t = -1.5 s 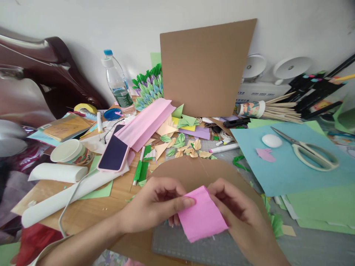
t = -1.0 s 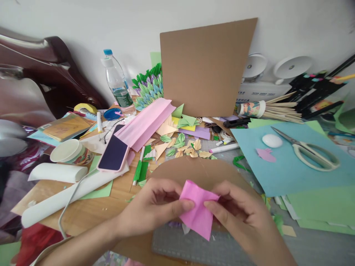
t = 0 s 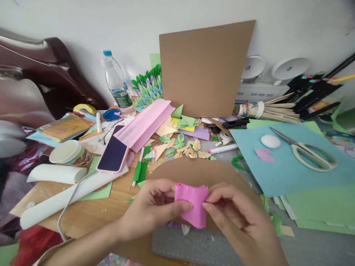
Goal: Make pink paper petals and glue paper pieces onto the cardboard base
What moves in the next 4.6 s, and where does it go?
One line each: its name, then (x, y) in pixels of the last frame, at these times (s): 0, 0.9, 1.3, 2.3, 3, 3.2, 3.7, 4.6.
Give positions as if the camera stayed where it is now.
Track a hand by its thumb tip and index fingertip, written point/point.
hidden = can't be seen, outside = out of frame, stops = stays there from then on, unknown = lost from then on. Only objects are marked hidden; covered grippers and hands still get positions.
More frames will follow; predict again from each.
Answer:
folded bright pink paper: (191, 204) (215, 247) (207, 251) (189, 190) (183, 185) (193, 185) (183, 195) (188, 196)
light pink paper petal: (265, 155) (265, 155) (265, 155) (264, 155) (260, 155) (215, 179) (194, 193) (197, 202)
left hand: (194, 207)/(193, 209) (206, 240)/(202, 239) outside (196, 189)/(195, 192) (184, 183)/(188, 183) (199, 189)/(201, 184) (197, 196)/(193, 201) (195, 197)/(199, 206)
right hand: (205, 203)/(207, 204) (222, 245)/(239, 261) (210, 264)/outside (267, 153)/(267, 154) (258, 156)/(262, 159) (220, 177)/(219, 178) (200, 188)/(200, 186) (199, 195)/(200, 199)

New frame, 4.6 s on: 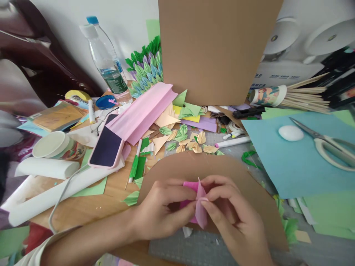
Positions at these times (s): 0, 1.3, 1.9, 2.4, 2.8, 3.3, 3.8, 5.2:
folded bright pink paper: (190, 199) (194, 204) (195, 196) (191, 187) (195, 196) (199, 205) (201, 240) (200, 200)
light pink paper petal: (201, 205) (203, 202) (206, 199) (198, 200) (204, 193) (204, 204) (205, 219) (201, 204)
left hand: (199, 202)/(204, 211) (200, 204)/(204, 210) (200, 199)/(207, 209) (196, 188)/(200, 203) (204, 199)/(209, 209) (203, 201)/(209, 211) (210, 214)/(199, 233) (201, 192)/(203, 176)
right hand: (204, 201)/(206, 206) (210, 203)/(212, 206) (212, 197)/(215, 210) (204, 204)/(206, 217) (203, 197)/(210, 214) (208, 199)/(208, 196) (214, 213)/(209, 205) (209, 193)/(211, 197)

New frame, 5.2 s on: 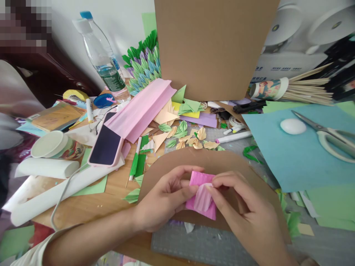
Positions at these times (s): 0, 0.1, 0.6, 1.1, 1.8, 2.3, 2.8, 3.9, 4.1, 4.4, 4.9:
folded bright pink paper: (202, 195) (203, 199) (203, 196) (196, 183) (203, 199) (204, 201) (205, 203) (199, 190) stops
light pink paper petal: (203, 199) (205, 200) (204, 194) (197, 178) (204, 197) (205, 203) (204, 205) (199, 186) stops
light blue paper sheet: (302, 148) (302, 148) (302, 148) (302, 148) (302, 148) (302, 148) (302, 148) (302, 148) (302, 148) (315, 143) (324, 131)
left hand: (203, 187)/(204, 171) (202, 187)/(205, 173) (202, 188)/(204, 171) (194, 179)/(198, 163) (205, 197)/(205, 174) (208, 197)/(206, 175) (208, 197)/(198, 184) (211, 256)/(209, 204) (211, 258)/(207, 205) (215, 251)/(205, 203) (217, 247)/(203, 206)
right hand: (211, 188)/(213, 192) (211, 188)/(212, 192) (216, 188)/(211, 186) (204, 197)/(193, 188) (210, 186)/(209, 178) (212, 184)/(212, 189) (209, 185)/(209, 181) (204, 179)/(205, 185) (226, 176)/(222, 177) (261, 160)/(262, 154) outside/(351, 112)

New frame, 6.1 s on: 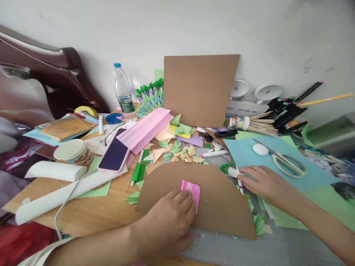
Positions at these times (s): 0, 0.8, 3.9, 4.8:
white marker with purple band: (237, 177) (208, 171) (217, 234) (267, 168)
white marker with red ends: (137, 168) (137, 168) (137, 168) (141, 161)
left hand: (198, 238)/(197, 206) (198, 241)/(196, 206) (185, 204)/(169, 223) (138, 171)/(134, 174)
right hand: (250, 179)/(241, 181) (218, 181)/(219, 184) unknown

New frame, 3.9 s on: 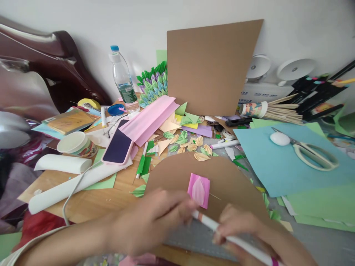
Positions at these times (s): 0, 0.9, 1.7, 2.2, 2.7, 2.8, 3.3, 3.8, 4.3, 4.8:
light pink paper petal: (198, 191) (198, 191) (198, 191) (198, 191) (198, 191) (198, 191) (198, 191) (201, 166) (200, 166) (198, 176)
white marker with purple band: (236, 239) (289, 159) (273, 160) stops
white marker with red ends: (142, 160) (145, 153) (218, 212) (253, 204) (281, 198) (236, 184) (225, 183) (225, 182) (223, 189) (215, 183)
left hand: (194, 201)/(177, 220) (142, 163)/(138, 167) (170, 205)/(171, 206) unknown

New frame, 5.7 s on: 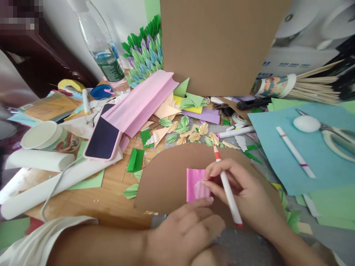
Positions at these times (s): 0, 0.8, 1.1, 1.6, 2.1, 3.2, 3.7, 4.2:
light pink paper petal: (201, 191) (207, 200) (207, 200) (207, 201) (217, 202) (201, 190) (200, 192) (199, 187)
white marker with red ends: (228, 188) (249, 202) (249, 201) (247, 201) (257, 199) (224, 187) (217, 186) (216, 188)
left hand: (214, 241)/(213, 249) (208, 198)/(183, 190) (209, 197)/(183, 191) (207, 197)/(184, 191) (213, 212)/(189, 189) (218, 245)/(216, 227) (215, 242)/(212, 227) (209, 229)/(214, 209)
right hand: (206, 181)/(212, 179) (212, 187)/(227, 186) (213, 188)/(227, 187) (211, 188)/(225, 187) (220, 182)/(234, 181) (203, 178)/(210, 181) (204, 180)/(207, 185) (205, 180)/(206, 185)

